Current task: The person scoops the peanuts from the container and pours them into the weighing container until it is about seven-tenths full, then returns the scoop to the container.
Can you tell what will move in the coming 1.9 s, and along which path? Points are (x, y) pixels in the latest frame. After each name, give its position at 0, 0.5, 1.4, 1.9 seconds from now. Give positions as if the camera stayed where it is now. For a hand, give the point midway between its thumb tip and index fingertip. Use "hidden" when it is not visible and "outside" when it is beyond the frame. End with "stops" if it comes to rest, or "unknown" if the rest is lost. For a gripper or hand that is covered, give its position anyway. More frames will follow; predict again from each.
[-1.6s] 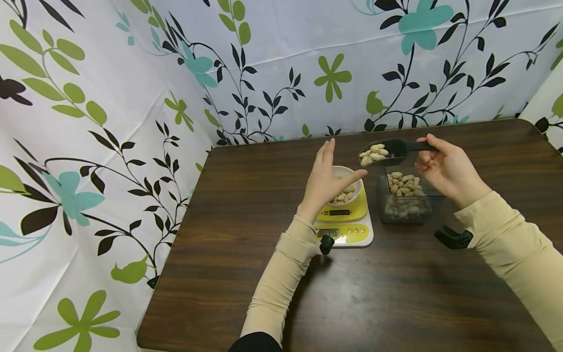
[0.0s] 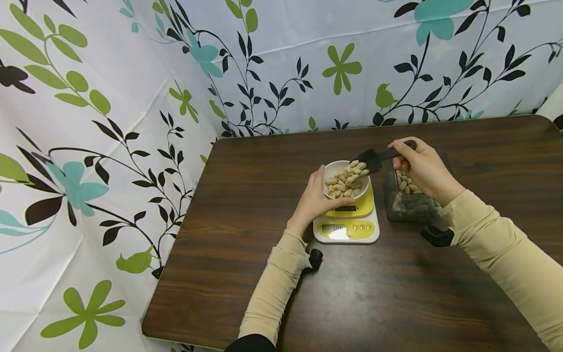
black plastic scoop: (373, 159) (375, 159) (390, 148) (432, 145)
scoopful of peanuts: (355, 171) (344, 179) (344, 179) hidden
left hand: (332, 181) (333, 180) (334, 165) (379, 152)
right hand: (386, 145) (391, 143) (416, 129) (472, 121)

